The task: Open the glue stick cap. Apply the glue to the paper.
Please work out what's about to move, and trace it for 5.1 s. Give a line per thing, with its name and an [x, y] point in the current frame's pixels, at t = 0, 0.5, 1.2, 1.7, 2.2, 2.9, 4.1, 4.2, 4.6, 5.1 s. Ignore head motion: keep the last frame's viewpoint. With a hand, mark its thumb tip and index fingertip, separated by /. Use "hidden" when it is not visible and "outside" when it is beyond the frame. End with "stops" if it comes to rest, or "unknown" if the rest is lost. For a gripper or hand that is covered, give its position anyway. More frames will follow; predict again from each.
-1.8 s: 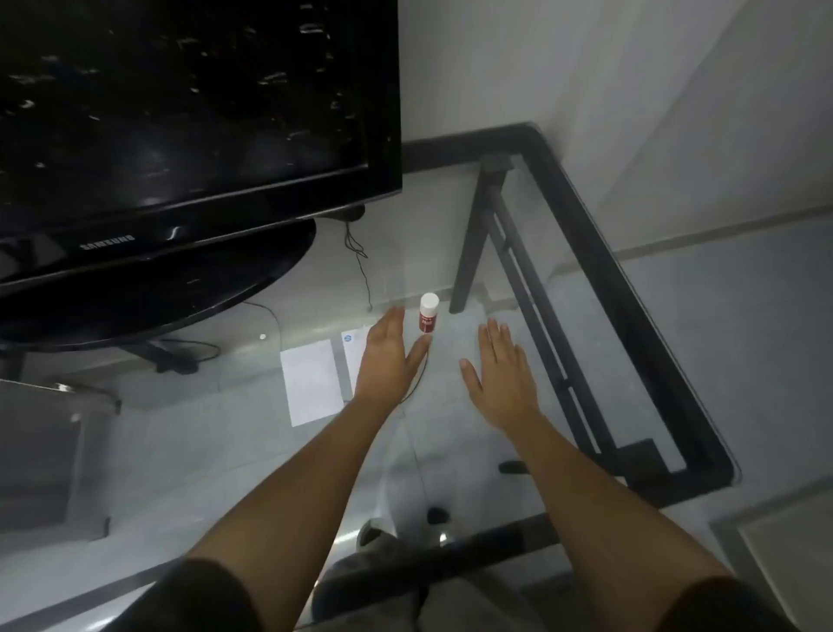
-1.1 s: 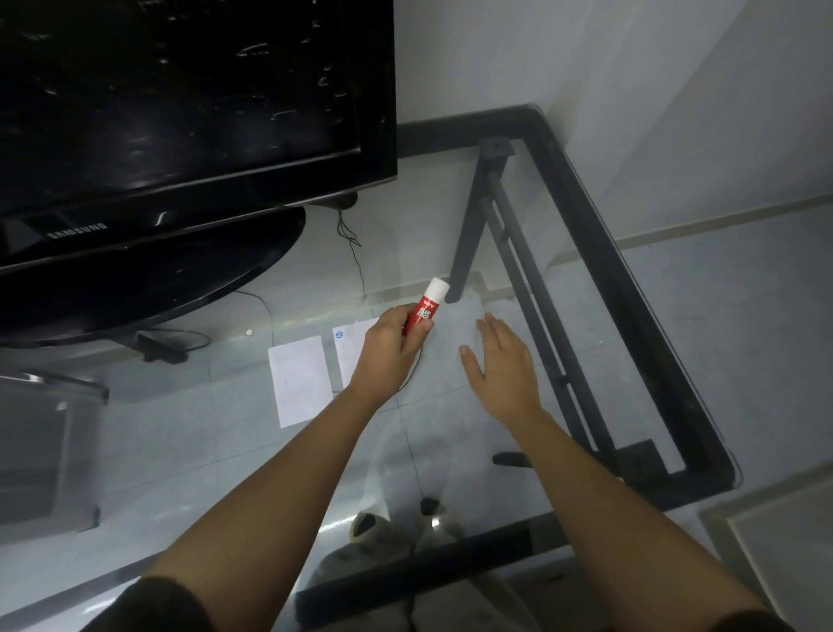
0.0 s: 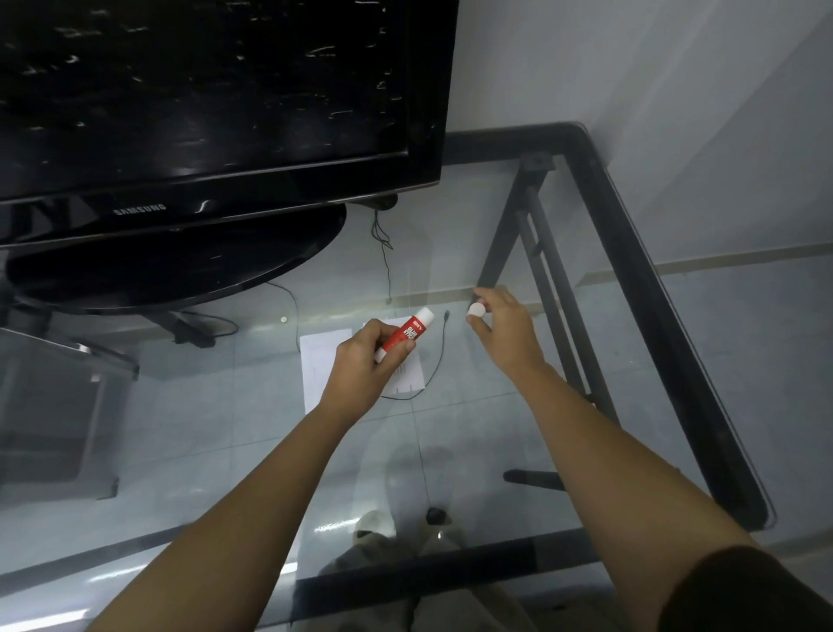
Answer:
red and white glue stick: [405, 335] [412, 320] [418, 324] [410, 321] [402, 316] [391, 321] [345, 343] [338, 351] [377, 407] [379, 366]
left hand: [411, 342]/[399, 337] [414, 323]/[395, 330] [398, 345]/[392, 346] [388, 341]/[387, 337] [378, 336]/[378, 332] [375, 348]/[365, 338] [322, 341]/[334, 341] [323, 342]/[335, 347] [392, 417]/[387, 399] [396, 380]/[388, 369]
right hand: [468, 317]/[477, 291] [446, 306]/[438, 303] [431, 303]/[421, 316] [424, 302]/[415, 310] [416, 294]/[410, 308] [403, 301]/[399, 312] [425, 413]/[424, 372] [425, 416]/[425, 373] [419, 420]/[427, 373] [418, 419]/[426, 371]

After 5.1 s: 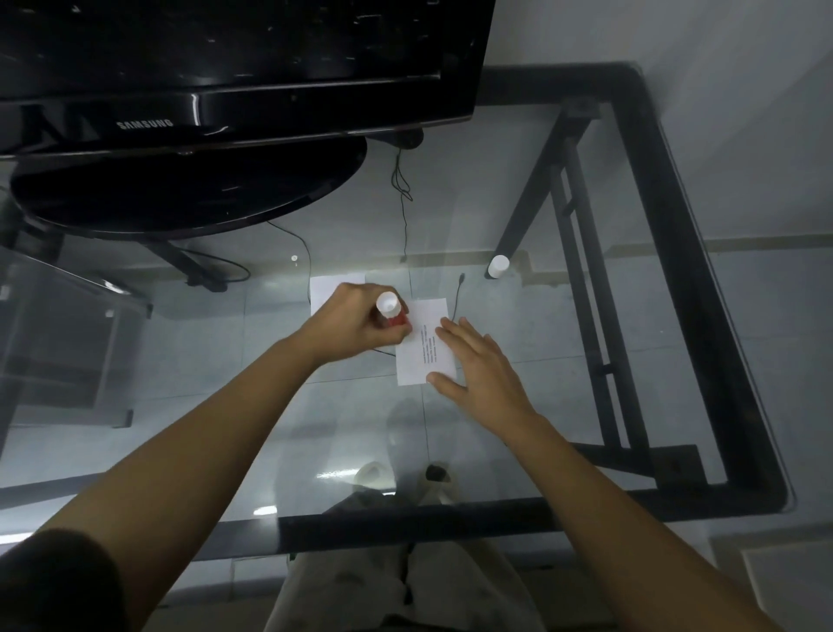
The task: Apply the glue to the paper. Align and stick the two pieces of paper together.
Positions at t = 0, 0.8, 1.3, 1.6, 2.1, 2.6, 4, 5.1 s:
red and white glue stick: [393, 313] [395, 300] [406, 299] [414, 340] [416, 326] [421, 292] [437, 234] [460, 245]
left hand: [409, 328]/[402, 316] [409, 316]/[403, 307] [422, 316]/[412, 306] [428, 355]/[420, 342] [433, 340]/[426, 329] [437, 309]/[427, 301] [448, 253]/[436, 232] [418, 315]/[407, 303]
right hand: [429, 371]/[441, 323] [429, 371]/[447, 316] [430, 370]/[448, 314] [431, 369]/[453, 313] [431, 370]/[458, 313] [428, 371]/[464, 309] [428, 373]/[453, 313] [428, 371]/[454, 311]

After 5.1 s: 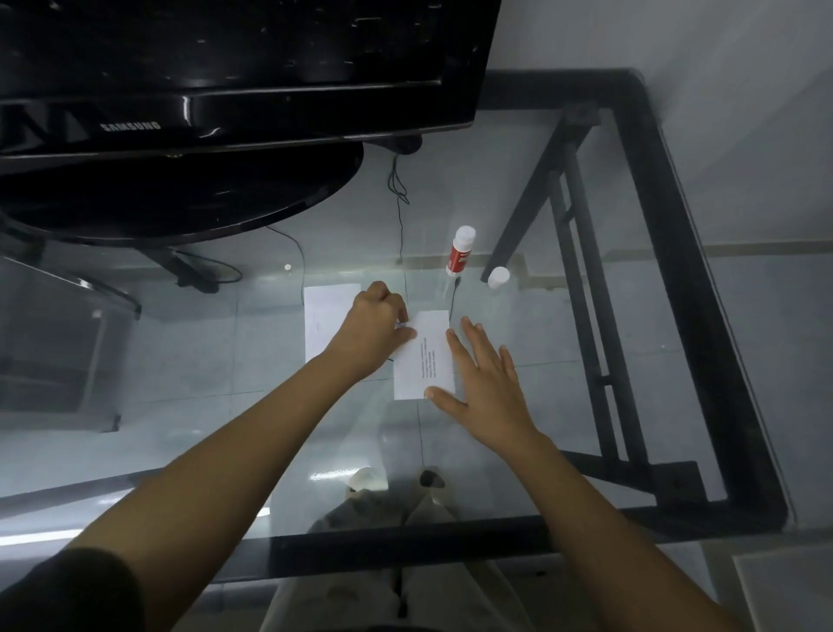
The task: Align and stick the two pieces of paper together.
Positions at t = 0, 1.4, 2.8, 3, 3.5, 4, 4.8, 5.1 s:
white paper with printed text on one side: [423, 354] [433, 335] [397, 337] stops
blank white paper: [331, 322] [394, 342] [391, 340] [393, 340] hidden hidden hidden hidden
left hand: [415, 327]/[403, 314] [384, 335]/[381, 322] [372, 316]/[348, 302] [370, 316]/[347, 304] [370, 320]/[349, 306] [374, 319]/[348, 303] [376, 388]/[343, 374] [393, 357]/[382, 300]
right hand: [424, 385]/[452, 322] [443, 372]/[443, 337] [419, 304]/[434, 296] [419, 305]/[434, 296] [419, 308]/[436, 300] [414, 313]/[428, 301] [401, 356]/[409, 301] [403, 356]/[410, 301]

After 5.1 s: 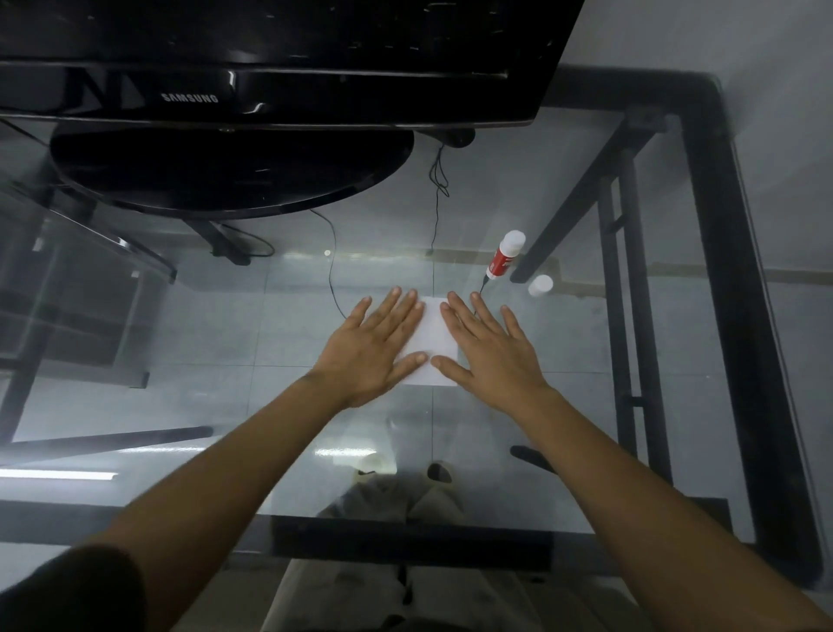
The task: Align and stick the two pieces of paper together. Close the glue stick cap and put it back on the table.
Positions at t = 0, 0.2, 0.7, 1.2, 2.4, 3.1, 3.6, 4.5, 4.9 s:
left hand: [426, 355]/[420, 296] [419, 385]/[419, 320] [421, 356]/[416, 308] [417, 356]/[413, 311] [420, 354]/[414, 311] [420, 356]/[416, 307] [401, 343]/[411, 302] [416, 343]/[413, 313] [485, 284]/[469, 248]
right hand: [434, 354]/[446, 299] [435, 353]/[447, 298] [435, 354]/[449, 298] [436, 403]/[441, 350] [443, 347]/[442, 300] [446, 362]/[457, 308] [447, 363]/[458, 309] [452, 361]/[472, 310] [490, 368]/[521, 324]

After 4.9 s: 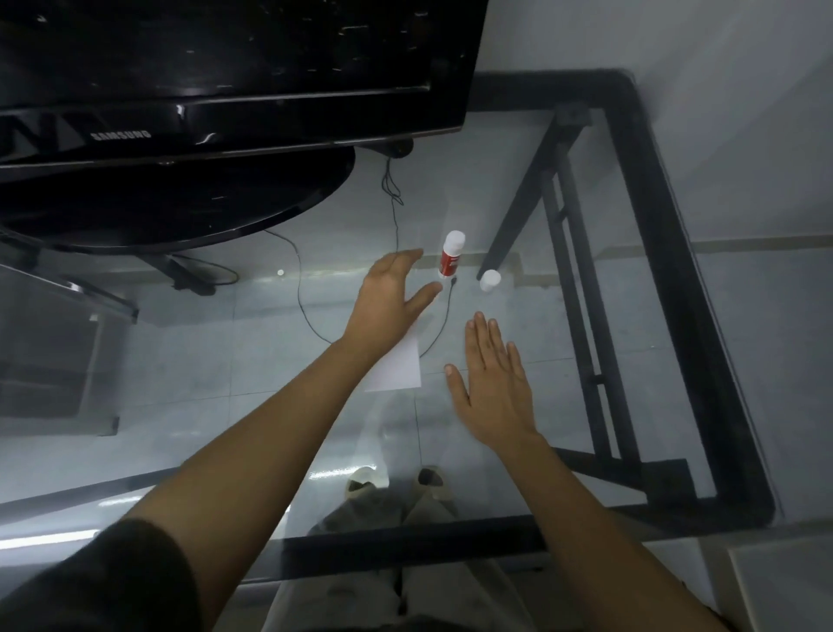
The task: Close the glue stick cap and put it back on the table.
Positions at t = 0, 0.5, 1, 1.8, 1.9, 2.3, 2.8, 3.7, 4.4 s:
red and white glue stick: [449, 259] [443, 257] [407, 288] [417, 271] [418, 265] [413, 267] [406, 267] [400, 252] [376, 246]
white glue stick cap: [489, 280] [489, 280] [489, 280] hidden hidden hidden hidden hidden [477, 228]
left hand: [436, 285]/[417, 252] [448, 274]/[441, 259] [410, 301]/[398, 297] [378, 266]/[396, 280] [383, 270]/[395, 278] [378, 267]/[400, 290] [375, 265]/[400, 299] [386, 279]/[375, 260] [363, 276]/[354, 257]
right hand: [450, 365]/[475, 319] [455, 347]/[473, 313] [416, 263]/[412, 283] [431, 244]/[422, 259] [434, 239]/[425, 253] [430, 239]/[422, 252] [425, 240]/[412, 250] [422, 229]/[416, 239] [476, 238]/[482, 219]

